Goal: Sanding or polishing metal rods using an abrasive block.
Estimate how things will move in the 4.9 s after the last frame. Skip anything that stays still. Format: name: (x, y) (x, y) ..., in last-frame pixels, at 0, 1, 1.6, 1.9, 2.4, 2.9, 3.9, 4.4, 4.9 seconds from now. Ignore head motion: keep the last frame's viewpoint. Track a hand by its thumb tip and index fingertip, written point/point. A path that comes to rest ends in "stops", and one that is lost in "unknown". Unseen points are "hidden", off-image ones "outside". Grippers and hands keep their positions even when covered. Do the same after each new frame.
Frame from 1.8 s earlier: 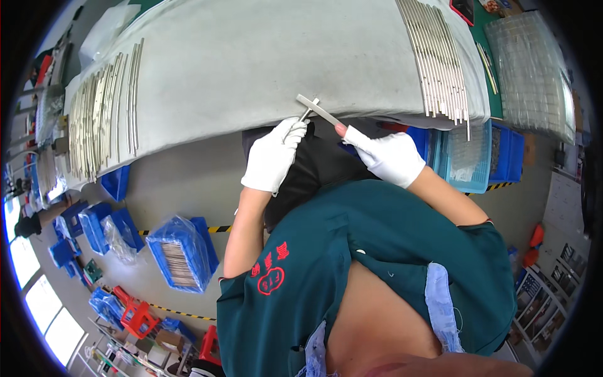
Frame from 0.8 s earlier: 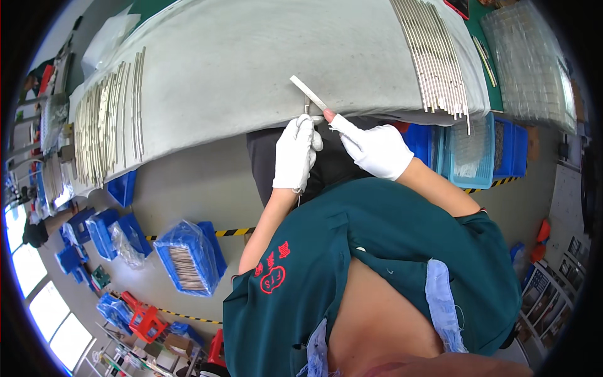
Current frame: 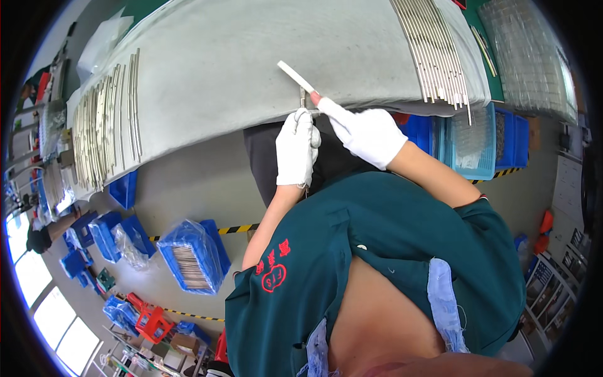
flat metal file: (298, 79) (373, 23) (331, 27) (308, 32) (353, 7) (315, 20) (324, 84) (295, 93) (313, 103)
metal rod: (303, 141) hidden (400, 37) stops
metal rod: (138, 104) (138, 104) (138, 104) (138, 104) (143, 98) (173, 77) (276, 144) (272, 144) (277, 150)
left hand: (305, 114)/(317, 117) (423, 215)/(396, 179) (361, 228)/(302, 203) (373, 215)/(319, 190) (163, 92)/(150, 94) (175, 61)/(176, 63) (285, 120)/(302, 133) (288, 128)/(286, 118) (295, 132)/(293, 122)
right hand: (336, 125)/(316, 96) (401, 87)/(394, 68) (413, 69)/(410, 49) (335, 79)/(320, 61) (367, 58)/(359, 31) (337, 67)/(330, 38) (361, 125)/(346, 96) (343, 126)/(324, 108) (358, 133)/(334, 118)

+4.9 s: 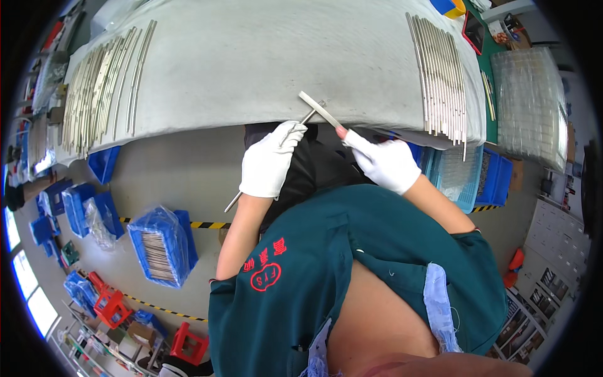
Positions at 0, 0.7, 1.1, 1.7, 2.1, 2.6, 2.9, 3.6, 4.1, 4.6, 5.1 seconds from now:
flat metal file: (321, 111) (329, 94) (310, 97) (320, 105) (322, 88) (321, 90) (313, 93) (315, 78) (321, 69) (328, 60) (336, 50)
metal rod: (279, 151) (282, 150) (284, 146) (289, 143) (289, 143) (305, 142) (305, 148) (303, 145) (365, 95) (412, 60) (396, 60)
metal rod: (139, 75) (139, 75) (139, 75) (139, 75) (139, 75) (139, 75) (139, 75) (139, 75) (139, 75) (149, 56) (227, 65)
left hand: (299, 136)/(298, 126) (299, 137)/(300, 125) (299, 138)/(300, 127) (299, 132)/(301, 127) (299, 133)/(302, 128) (310, 125)/(316, 126) (311, 126)/(317, 127) (311, 124)/(319, 125) (290, 98)/(285, 80) (168, 62)/(149, 55) (235, 53)/(233, 49)
right hand: (359, 149)/(340, 130) (359, 138)/(343, 118) (347, 139)/(328, 115) (357, 146)/(337, 122) (351, 137)/(339, 110) (349, 141)/(336, 112) (345, 140)/(328, 112) (333, 129)/(328, 99) (446, 90)/(415, 81) (421, 120)/(427, 92) (350, 101)/(336, 84)

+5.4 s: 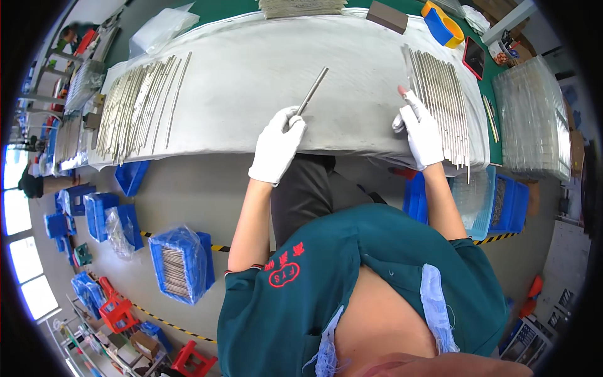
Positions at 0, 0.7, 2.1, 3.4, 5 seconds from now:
flat metal file: (409, 71) (350, 127) (344, 146) (335, 140) (332, 126)
metal rod: (293, 121) (300, 177) (299, 176) (306, 171) (320, 179)
left hand: (300, 121)/(297, 111) (310, 167)/(312, 167) (313, 166)/(313, 156) (313, 166)/(317, 160) (328, 161)/(333, 160)
right hand: (403, 109)/(399, 87) (374, 173)/(367, 142) (374, 179)/(359, 161) (366, 177)/(351, 157) (357, 171)/(345, 142)

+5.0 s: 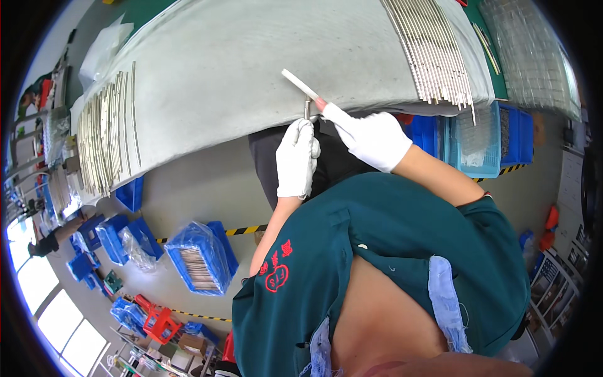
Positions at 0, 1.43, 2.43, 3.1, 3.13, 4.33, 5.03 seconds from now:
flat metal file: (301, 86) (295, 79) outside hidden hidden (336, 53) (314, 100)
metal rod: (304, 148) hidden (382, 67) (397, 42) stops
metal rod: (134, 114) (134, 114) (134, 114) (138, 104) (137, 103) (276, 154) (281, 145)
right hand: (343, 129)/(320, 100) (335, 124)/(317, 97) (428, 68)/(420, 32) (412, 83)/(405, 64) (413, 81)/(406, 61) (364, 99)/(349, 66) (359, 129)/(341, 114)

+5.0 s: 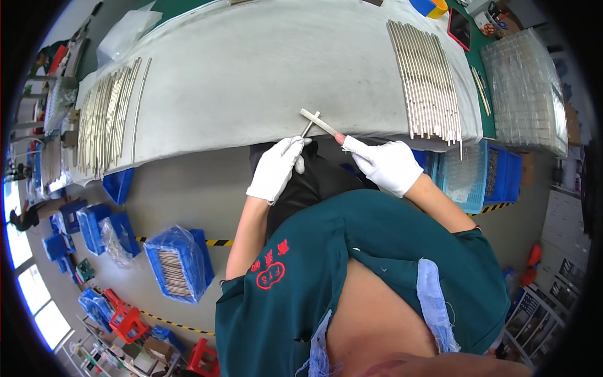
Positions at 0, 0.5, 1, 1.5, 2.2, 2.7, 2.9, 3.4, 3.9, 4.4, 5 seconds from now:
flat metal file: (319, 123) (324, 122) (323, 104) (322, 127) (320, 106) (302, 106) (313, 115) (316, 118) (306, 103) (319, 115) (325, 101)
metal rod: (285, 158) (287, 161) (288, 160) (291, 156) (300, 159) (303, 162) (303, 163) (304, 163) (305, 161) (304, 159) (318, 171)
left hand: (299, 144)/(307, 147) (299, 151)/(301, 143) (300, 150)/(302, 141) (301, 149)/(306, 144) (305, 145)/(312, 141) (306, 145)/(313, 143) (307, 147)/(313, 144) (308, 146)/(313, 143) (307, 145)/(314, 143) (307, 145)/(317, 141) (328, 170)/(333, 166)
right hand: (357, 155)/(342, 140) (358, 153)/(339, 135) (354, 145)/(341, 121) (355, 157)/(336, 136) (348, 148)/(337, 119) (340, 153)/(323, 122) (347, 157)/(328, 126) (352, 158)/(333, 134) (341, 150)/(324, 122) (348, 158)/(333, 131) (344, 148)/(330, 133)

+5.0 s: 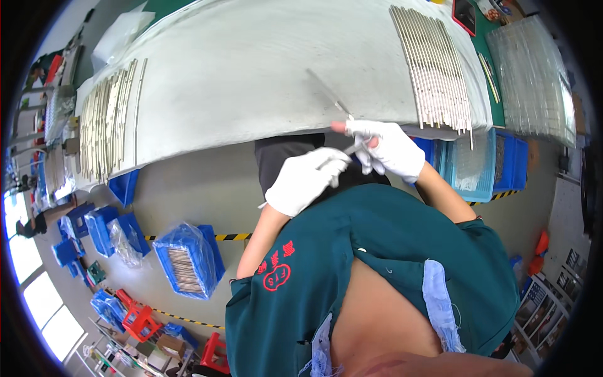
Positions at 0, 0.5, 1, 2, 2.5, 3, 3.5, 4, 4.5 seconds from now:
flat metal file: (329, 92) (450, 37) (408, 56) (335, 97) (312, 110) (317, 114) (325, 118) (314, 93) (312, 111)
metal rod: (325, 165) (377, 53) (379, 56) (405, 62) stops
metal rod: (138, 111) (138, 111) (154, 104) (274, 163) (279, 157) (281, 160) (283, 158) (284, 159) (289, 155)
left hand: (335, 163)/(340, 159) (190, 99)/(169, 90) (151, 91)/(148, 92) (285, 153)/(286, 146) (289, 150)/(292, 135) (293, 152)/(294, 136) (293, 155)/(295, 138) (295, 154)/(296, 136) (300, 150)/(301, 140)
right hand: (351, 140)/(336, 125) (429, 87)/(415, 76) (393, 100)/(383, 84) (367, 141)/(355, 110) (357, 148)/(338, 128) (357, 148)/(336, 130) (362, 149)/(343, 134) (354, 140)/(335, 117) (349, 148)/(329, 128)

